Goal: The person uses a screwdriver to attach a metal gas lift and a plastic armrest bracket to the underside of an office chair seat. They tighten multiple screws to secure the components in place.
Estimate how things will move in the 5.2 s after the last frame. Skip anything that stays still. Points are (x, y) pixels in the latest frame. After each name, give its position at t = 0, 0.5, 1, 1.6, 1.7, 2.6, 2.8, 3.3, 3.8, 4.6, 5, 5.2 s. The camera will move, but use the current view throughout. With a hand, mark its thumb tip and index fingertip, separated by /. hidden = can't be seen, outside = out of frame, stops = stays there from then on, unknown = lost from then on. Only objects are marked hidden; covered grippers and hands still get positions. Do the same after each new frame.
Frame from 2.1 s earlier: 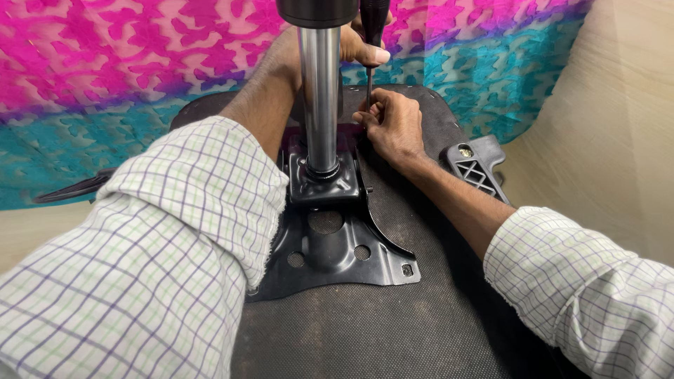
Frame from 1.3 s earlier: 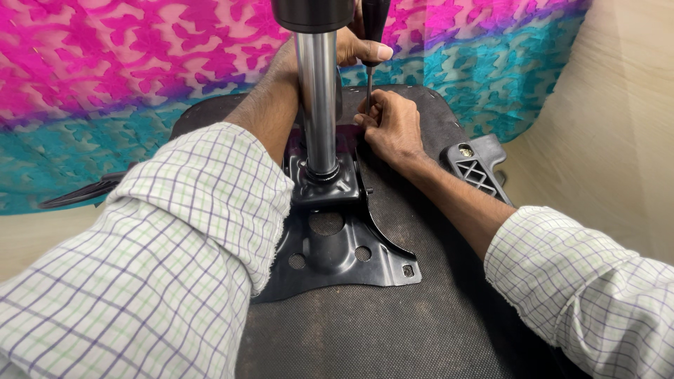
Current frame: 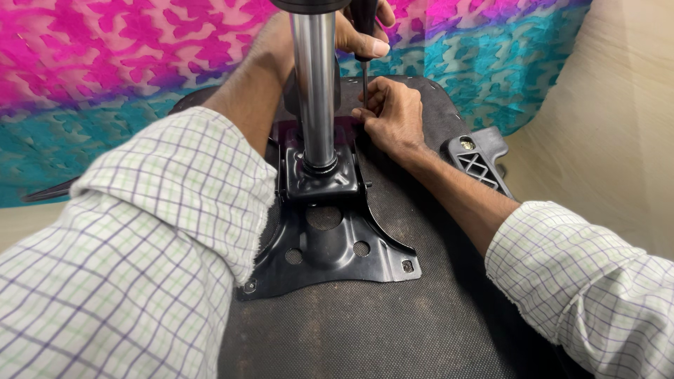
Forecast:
left hand: (386, 51)/(387, 19) (391, 41)/(370, 43) (383, 53)/(379, 22) (373, 46)/(354, 48) (380, 45)/(368, 44) (367, 63)/(377, 42) (370, 56)/(375, 40) (379, 58)/(351, 54) (378, 64)/(379, 34) (386, 55)/(363, 40) (373, 57)/(380, 23) (369, 47)/(374, 21)

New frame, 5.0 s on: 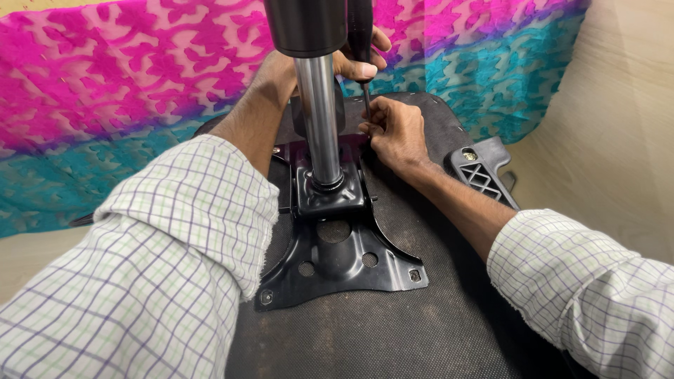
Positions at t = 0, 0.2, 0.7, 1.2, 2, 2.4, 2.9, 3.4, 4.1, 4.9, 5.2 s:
black-handled screwdriver: (360, 48) (368, 44) (364, 40) (364, 42) (370, 40) (369, 43) (388, 36) (372, 33) stops
left hand: (376, 76)/(383, 45) (372, 67)/(376, 42) (386, 62)/(362, 65) (379, 65)/(373, 42) (387, 61)/(366, 61) (387, 65)/(356, 58) (388, 59)/(382, 11) (386, 51)/(362, 53) (386, 62)/(383, 34) (379, 53)/(368, 43) (385, 57)/(369, 51)
right hand: (365, 127)/(366, 119) (370, 126)/(365, 118) (365, 131)/(365, 108) (360, 124)/(366, 113) (362, 126)/(366, 105) (362, 120)/(371, 110) (371, 118)/(369, 107) (372, 117)/(364, 99) (371, 113)/(375, 96) (380, 115)/(367, 103) (367, 111)/(374, 111)

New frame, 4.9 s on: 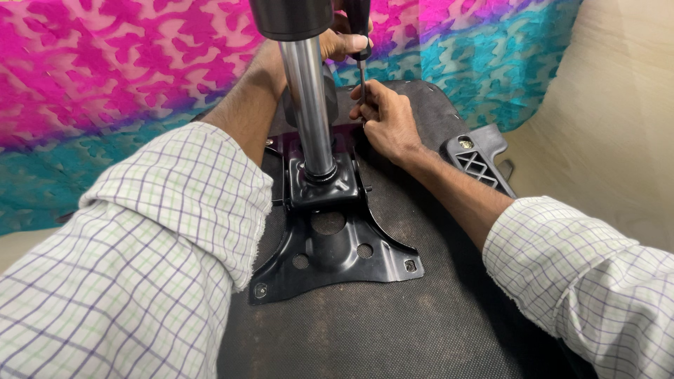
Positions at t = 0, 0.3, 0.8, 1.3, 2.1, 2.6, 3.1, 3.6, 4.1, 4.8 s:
left hand: (362, 46)/(352, 36) (368, 49)/(352, 44) (371, 60)/(370, 33) (358, 46)/(363, 18) (377, 48)/(351, 41) (369, 55)/(376, 27) (386, 48)/(359, 42) (375, 50)/(376, 23) (376, 45)/(354, 41) (367, 51)/(366, 27)
right hand: (367, 109)/(354, 98) (353, 106)/(361, 106) (351, 109)/(362, 100) (366, 110)/(355, 99) (355, 108)/(359, 100) (365, 109)/(362, 105) (358, 109)/(364, 104) (364, 110)/(364, 104) (360, 111)/(362, 105) (362, 105)/(357, 102)

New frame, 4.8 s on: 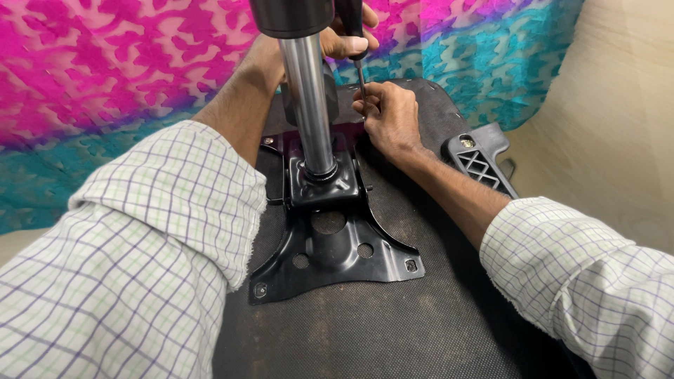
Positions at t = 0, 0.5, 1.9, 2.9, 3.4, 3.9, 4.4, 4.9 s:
black-handled screwdriver: (354, 27) (359, 23) (364, 23) (329, 26) (199, 56) (198, 230) (224, 344) outside
small metal screw: hidden hidden hidden hidden hidden (332, 215) (242, 292) (211, 321)
left hand: (367, 48)/(366, 24) (380, 45)/(354, 46) (390, 42)/(368, 43) (349, 16)/(333, 28) (227, 30)/(198, 45) (211, 190)/(223, 203) (241, 315)/(231, 315) outside/(164, 347)
right hand: (362, 103)/(357, 100) (356, 101)/(358, 97) (359, 107)/(364, 98) (366, 120)/(370, 93) (390, 116)/(385, 118) (336, 209)/(333, 200) (256, 285)/(239, 281) (205, 313)/(203, 305)

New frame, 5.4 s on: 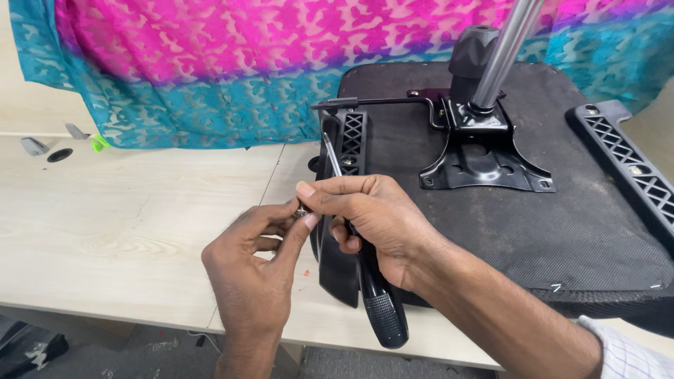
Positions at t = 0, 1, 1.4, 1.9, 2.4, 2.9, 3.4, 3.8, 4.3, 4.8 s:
black-handled screwdriver: (360, 247) (303, 230) (296, 227) (299, 221) (354, 188) (368, 204) (371, 207) (362, 206) (367, 202) (404, 153)
small metal screw: (302, 213) (269, 250) (274, 251) (283, 249) hidden hidden hidden hidden hidden hidden
left hand: (309, 218)/(300, 208) (271, 258)/(266, 254) (277, 258)/(270, 257) (279, 262)/(272, 256) (269, 199)/(268, 183) (273, 232)/(274, 207) (286, 238)/(278, 219) (290, 242)/(276, 226) (300, 243)/(295, 234) (285, 140)/(282, 113)
right hand: (303, 191)/(301, 207) (285, 197)/(277, 194) (275, 189)/(277, 192) (286, 178)/(298, 174) (350, 151)/(339, 164) (365, 163)/(351, 178) (364, 163)/(353, 178) (358, 169)/(346, 178) (359, 163)/(346, 174) (400, 114)/(379, 131)

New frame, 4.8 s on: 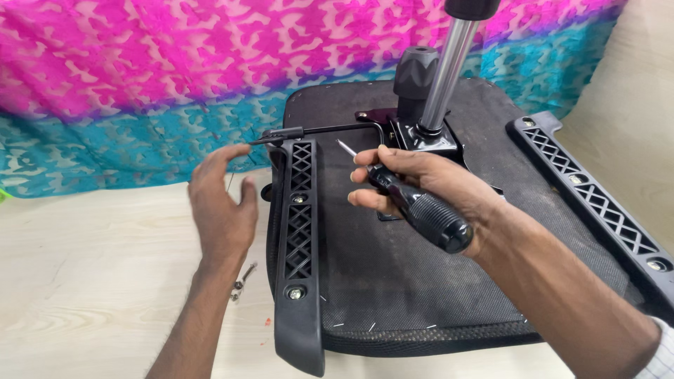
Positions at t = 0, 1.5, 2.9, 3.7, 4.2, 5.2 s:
black-handled screwdriver: (395, 187) (330, 32) (305, 38) (307, 41) (309, 37) (305, 41)
left hand: (256, 179)/(249, 152) (331, 98)/(330, 92) (314, 96)/(313, 96) (315, 99)/(311, 98) (317, 116)/(313, 105) (315, 71)/(307, 65)
right hand: (387, 148)/(365, 166) (309, 13)/outside (292, 17)/outside (296, 26)/outside (289, 18)/(311, 3) (295, 28)/outside

